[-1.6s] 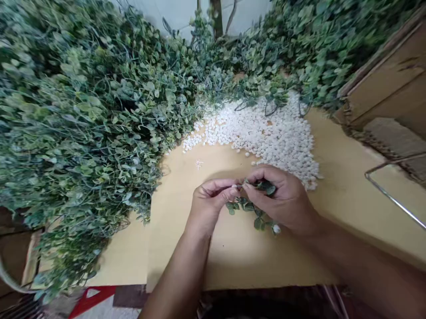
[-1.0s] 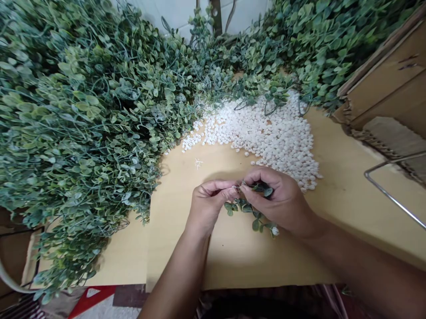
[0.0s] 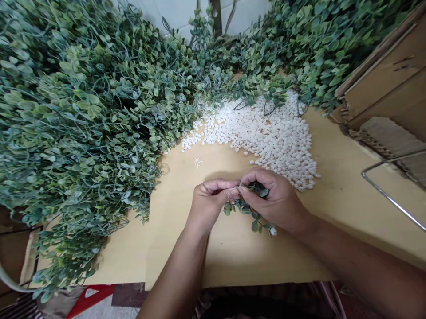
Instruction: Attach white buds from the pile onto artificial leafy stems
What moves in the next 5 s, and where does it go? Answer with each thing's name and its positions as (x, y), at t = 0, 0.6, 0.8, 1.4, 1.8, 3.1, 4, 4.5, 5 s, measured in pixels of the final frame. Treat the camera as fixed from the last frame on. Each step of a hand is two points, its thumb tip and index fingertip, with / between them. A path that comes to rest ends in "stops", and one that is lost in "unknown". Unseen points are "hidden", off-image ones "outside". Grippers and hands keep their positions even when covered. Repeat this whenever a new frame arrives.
green artificial leafy stem: (251, 208) (259, 191) (257, 197) (242, 210) (267, 213) (250, 215) stops
left hand: (245, 190)/(238, 187) (241, 218)/(230, 180) (235, 196)/(232, 183) (243, 183)/(239, 182) (245, 167)/(240, 163) (237, 181)/(231, 175) (243, 180)/(237, 178) (242, 180)/(237, 177) (247, 184)/(239, 181)
right hand: (242, 188)/(242, 191) (257, 163)/(261, 167) (245, 177)/(254, 178) (239, 196)/(238, 195) (246, 177)/(254, 190) (240, 184)/(247, 198) (244, 184)/(256, 196) (244, 184)/(257, 196) (243, 186)/(253, 199)

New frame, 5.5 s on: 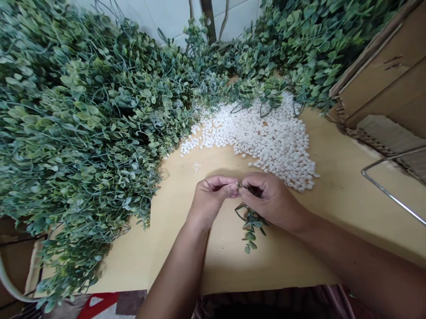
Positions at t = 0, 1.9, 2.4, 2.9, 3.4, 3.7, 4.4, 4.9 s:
green artificial leafy stem: hidden hidden (276, 75) (239, 175) (244, 178) (245, 171) (248, 207) (247, 195)
left hand: (246, 185)/(239, 183) (246, 181)/(244, 183) (248, 179)/(245, 182) (238, 176)/(233, 172) (241, 174)/(232, 174) (238, 172)/(229, 170) (233, 155)/(237, 153) (235, 161)/(228, 164)

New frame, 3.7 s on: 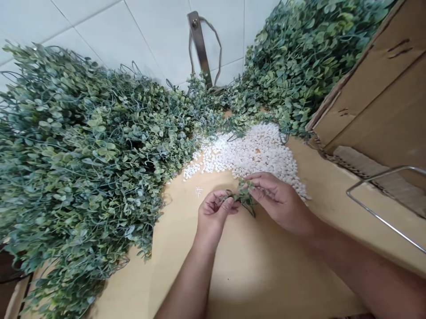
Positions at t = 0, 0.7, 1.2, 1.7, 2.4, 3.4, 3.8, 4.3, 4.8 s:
green artificial leafy stem: (244, 197) (250, 232) (248, 219) (242, 226) (241, 228) (240, 227) (240, 226) (240, 228) (239, 222)
left hand: (238, 198)/(229, 195) (232, 180)/(235, 178) (234, 187)/(228, 189) (233, 208)/(228, 203) (234, 210)/(230, 206) (236, 211)/(231, 207) (236, 210)/(230, 207) (238, 211)/(232, 208) (229, 204)/(226, 196)
right hand: (249, 188)/(245, 192) (239, 211)/(253, 219) (240, 203)/(252, 214) (237, 215)/(246, 226) (237, 215)/(246, 225) (237, 214)/(245, 225) (236, 212)/(243, 223) (236, 212)/(237, 223) (235, 207)/(236, 218)

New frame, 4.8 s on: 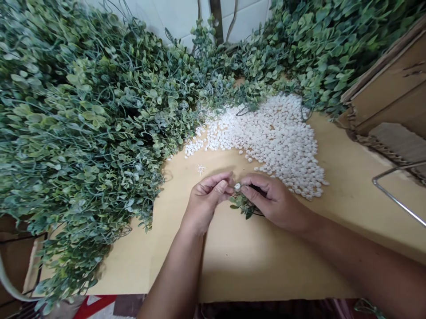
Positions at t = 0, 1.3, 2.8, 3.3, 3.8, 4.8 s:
green artificial leafy stem: (244, 203) (238, 212) (245, 205) stops
small white bud: (237, 186) (225, 213) (227, 209) (226, 207) (225, 211) (224, 212)
left hand: (234, 183)/(231, 175) (239, 189)/(238, 190) (242, 190)/(233, 184) (240, 189)/(234, 183) stops
right hand: (240, 188)/(240, 199) (237, 198)/(241, 202) (244, 190)/(245, 202) stops

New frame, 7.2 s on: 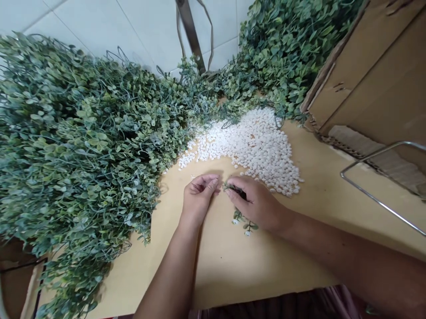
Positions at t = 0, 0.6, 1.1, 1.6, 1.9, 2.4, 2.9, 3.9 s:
left hand: (222, 179)/(219, 177) (230, 163)/(236, 159) (226, 165)/(230, 163) (226, 165)/(228, 163) (225, 185)/(223, 178) (225, 186)/(223, 183) stops
right hand: (229, 191)/(237, 199) (232, 193)/(249, 203) (232, 192)/(248, 202) (233, 189)/(247, 199) (230, 189)/(243, 201) (229, 190)/(235, 203) stops

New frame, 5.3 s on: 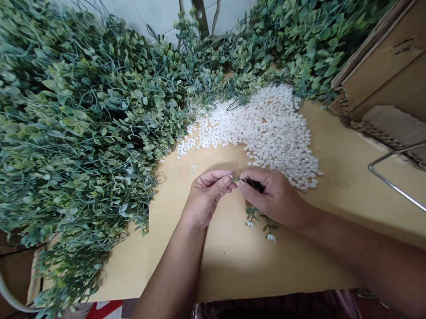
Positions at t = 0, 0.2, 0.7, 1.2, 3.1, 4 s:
left hand: (236, 179)/(231, 174) (237, 180)/(232, 175) (238, 181)/(234, 175) (244, 184)/(237, 179) (249, 183)/(249, 188) (232, 174)/(230, 153)

